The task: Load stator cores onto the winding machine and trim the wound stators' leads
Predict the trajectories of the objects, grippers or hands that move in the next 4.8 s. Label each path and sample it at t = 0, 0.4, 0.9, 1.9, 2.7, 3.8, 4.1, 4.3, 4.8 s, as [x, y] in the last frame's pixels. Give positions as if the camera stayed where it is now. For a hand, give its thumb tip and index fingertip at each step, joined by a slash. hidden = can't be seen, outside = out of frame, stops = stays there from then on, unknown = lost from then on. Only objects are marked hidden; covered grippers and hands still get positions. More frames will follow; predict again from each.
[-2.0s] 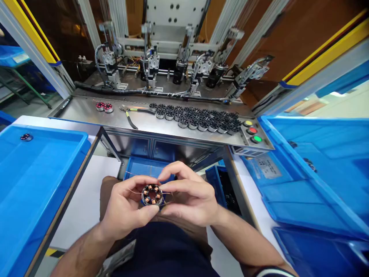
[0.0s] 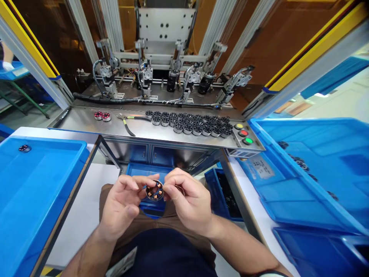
copper-wound stator: [155, 191] [155, 189] [159, 198] [157, 202] [156, 195] [161, 203] [160, 189] [159, 201] [158, 190]
left hand: [135, 206]/[138, 188] [150, 201]/[155, 189] [159, 211]/[152, 189] [155, 205]/[163, 193] [153, 209]/[154, 186] [156, 184]/[176, 211] [153, 203]/[147, 176] [150, 175]/[176, 201] [163, 204]/[152, 172]
right hand: [164, 183]/[165, 193] [168, 193]/[165, 198] [165, 186]/[165, 197] [167, 213]/[165, 210] [168, 198]/[165, 200] [175, 196]/[170, 200] [177, 182]/[173, 190] [174, 192]/[170, 198] [177, 178]/[174, 187]

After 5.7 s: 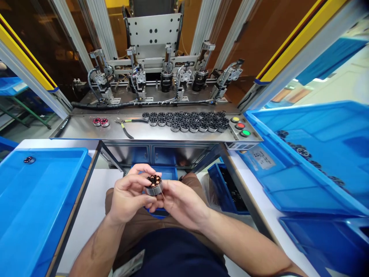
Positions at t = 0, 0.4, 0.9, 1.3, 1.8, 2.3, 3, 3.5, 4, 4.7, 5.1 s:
copper-wound stator: [153, 185] [159, 185] [156, 184] [155, 188] [152, 198] [118, 191] [103, 183] [114, 188] [134, 186] [133, 189] [134, 190]
yellow and black wire cutters: [126, 124] [126, 124] [126, 124] [126, 124] [126, 124] [126, 124] [121, 128] [138, 125] [170, 219] [159, 211] [162, 210]
left hand: [157, 200]/[151, 186] [161, 202]/[154, 173] [159, 195]/[156, 174] [156, 196]/[158, 178] [151, 204]/[156, 190] [123, 199]/[115, 183] [101, 181]/[101, 177] [118, 194]/[113, 178] [138, 194]/[132, 177] [139, 196]/[134, 179] [137, 198]/[132, 180]
right hand: [167, 185]/[151, 195] [159, 191]/[160, 178] [167, 186]/[167, 192] [176, 190]/[172, 188] [169, 185]/[174, 182] [133, 159]/[135, 155] [124, 135]/[124, 127] [135, 121]/[131, 126] [177, 251]/[162, 221] [165, 226]/[148, 199] [168, 224]/[150, 199]

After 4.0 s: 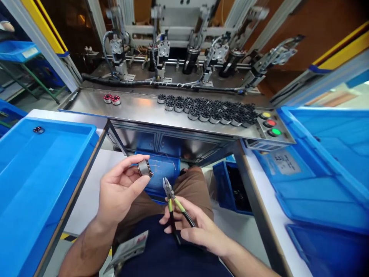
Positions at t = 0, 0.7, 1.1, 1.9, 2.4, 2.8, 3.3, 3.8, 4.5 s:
copper-wound stator: [145, 168] [137, 170] [140, 171] [139, 171] [141, 171] stops
yellow and black wire cutters: [175, 206] [166, 197] [169, 196] [167, 198] [165, 194] [168, 186] [181, 198] [176, 202] [175, 200]
left hand: [148, 177]/[143, 159] [148, 179]/[145, 161] [147, 181]/[144, 162] [144, 181]/[146, 172] [145, 184]/[146, 174] [144, 185]/[146, 176] [146, 182]/[145, 167] [146, 185]/[143, 169] [144, 184]/[142, 168]
right hand: [180, 237]/[166, 207] [170, 212]/[157, 184] [174, 211]/[160, 184] [173, 210]/[157, 185] [171, 210]/[156, 179] [170, 201]/[159, 174] [188, 221]/[174, 184] [188, 230]/[171, 187] [180, 225]/[164, 186]

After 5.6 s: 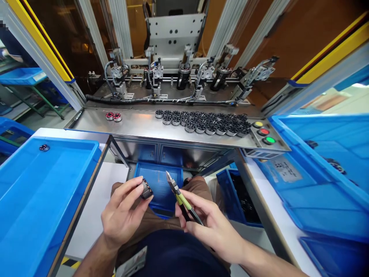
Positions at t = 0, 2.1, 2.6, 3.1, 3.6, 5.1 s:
copper-wound stator: [146, 189] [38, 155] stops
red-wound stator: [110, 116] [110, 116] [102, 118] [106, 177] [165, 212] [159, 200]
yellow and black wire cutters: [181, 199] [130, 124] [127, 123] [134, 121] stops
right hand: [182, 224]/[171, 192] [130, 128]/[131, 123] [128, 127]/[128, 122] [126, 145]/[128, 142] [208, 222]/[210, 223] [187, 229]/[190, 222]

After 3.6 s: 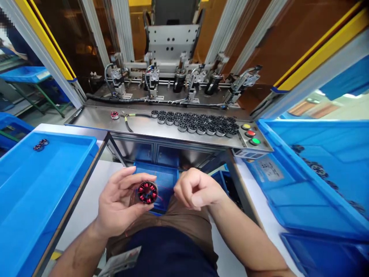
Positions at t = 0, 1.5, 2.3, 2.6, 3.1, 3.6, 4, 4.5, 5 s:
red-wound stator: [148, 192] [145, 185] [152, 180] [150, 186] [148, 188] [148, 189] [149, 187] [146, 181] [149, 186]
left hand: [151, 203]/[135, 168] [148, 199]/[137, 164] [151, 201]/[155, 171] [157, 192]/[152, 174] [152, 194]/[149, 176] [152, 195]/[150, 177] [152, 194]/[152, 176] [151, 190]/[149, 172] [151, 194]/[152, 176]
right hand: [183, 202]/[188, 206] [167, 210]/[173, 207] [160, 184]/[166, 191] [162, 186]/[166, 190] [164, 179]/[165, 187] [162, 177]/[161, 185] [156, 184]/[159, 180] [158, 186]/[160, 187] [164, 181]/[164, 188]

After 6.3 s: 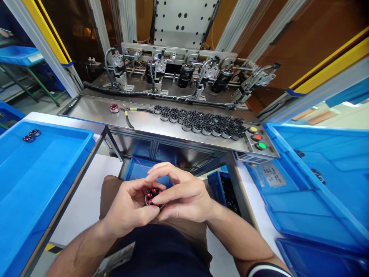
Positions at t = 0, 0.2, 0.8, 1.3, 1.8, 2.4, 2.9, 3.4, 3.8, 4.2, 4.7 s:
red-wound stator: [153, 197] [155, 195] [155, 193] [155, 181] [154, 187] [153, 184] [154, 187] [152, 192] [156, 195] stops
left hand: [164, 209]/[166, 190] [161, 207]/[164, 187] [163, 203]/[154, 182] [142, 191]/[158, 178] [138, 199]/[136, 186] [153, 201]/[149, 182] [154, 198]/[149, 179] [146, 202]/[150, 181] [154, 199]/[161, 192] [154, 198]/[159, 188] [138, 198]/[145, 177]
right hand: [159, 222]/[152, 208] [160, 210]/[157, 208] [169, 195]/[163, 199] [168, 185]/[164, 190] [166, 183]/[163, 190] [165, 179]/[164, 190] [160, 176]/[160, 188] [163, 192]/[159, 196] [164, 206]/[165, 193] [163, 201]/[160, 192] [168, 188]/[163, 193]

